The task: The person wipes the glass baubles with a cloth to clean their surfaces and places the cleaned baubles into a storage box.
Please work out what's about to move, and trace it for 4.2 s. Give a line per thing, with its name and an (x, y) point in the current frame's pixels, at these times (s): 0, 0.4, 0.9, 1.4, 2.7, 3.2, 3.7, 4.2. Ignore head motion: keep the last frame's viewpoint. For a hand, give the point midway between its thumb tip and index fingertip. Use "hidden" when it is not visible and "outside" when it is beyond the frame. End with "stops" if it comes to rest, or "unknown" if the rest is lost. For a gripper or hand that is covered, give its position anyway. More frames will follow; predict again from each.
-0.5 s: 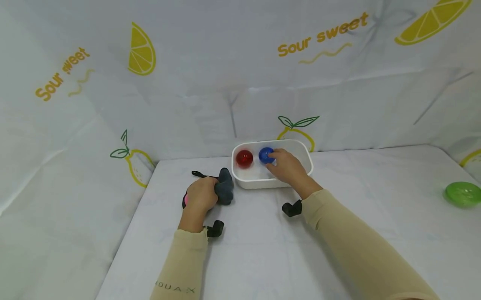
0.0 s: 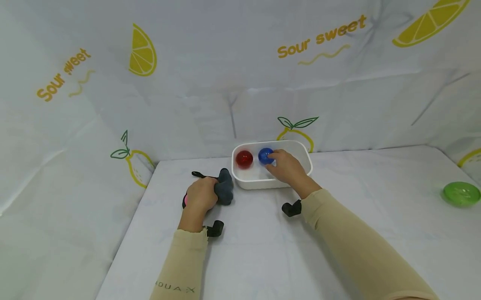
green glass bauble: (461, 194) (461, 194) (461, 194) (461, 194) (461, 194) (437, 190) (415, 186) (332, 173)
dark gray cloth: (223, 188) (223, 188) (223, 187) (223, 187) (224, 187) (223, 188) (213, 181) (211, 167)
left hand: (221, 192) (221, 191) (221, 191) (221, 192) (221, 192) (221, 192) (217, 186) (221, 172)
right hand: (273, 161) (282, 154) (363, 144) (434, 163) unknown

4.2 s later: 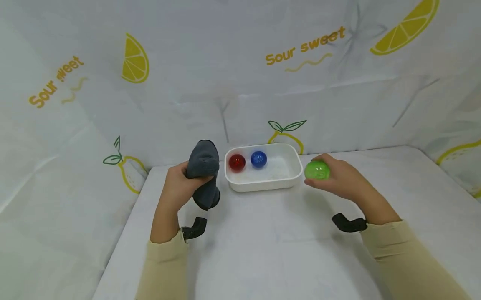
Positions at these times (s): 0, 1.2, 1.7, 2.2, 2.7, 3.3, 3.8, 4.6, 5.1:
green glass bauble: (317, 171) (270, 177) (269, 179) (278, 183) (273, 179) (278, 178) (277, 178) (280, 177) (277, 180)
dark gray cloth: (204, 170) (251, 182) (247, 183) (253, 185) (248, 180) stops
left hand: (214, 174) (263, 180) (259, 180) (267, 182) (258, 177) stops
right hand: (316, 172) (272, 185) (273, 188) (277, 193) (273, 187) (277, 183) (274, 183) (275, 183) (274, 186)

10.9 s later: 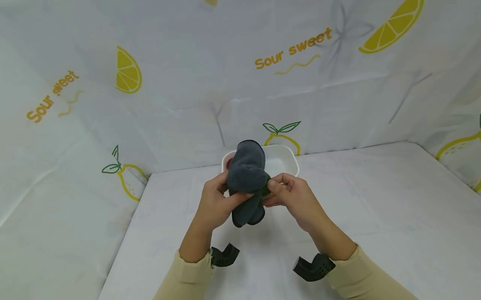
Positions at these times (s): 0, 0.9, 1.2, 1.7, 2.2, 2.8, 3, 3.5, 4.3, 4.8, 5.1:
right hand: (272, 188) (268, 184) (268, 184) (271, 191) (276, 196) (266, 194) (266, 193) (272, 187) (274, 178) (276, 178) (272, 182)

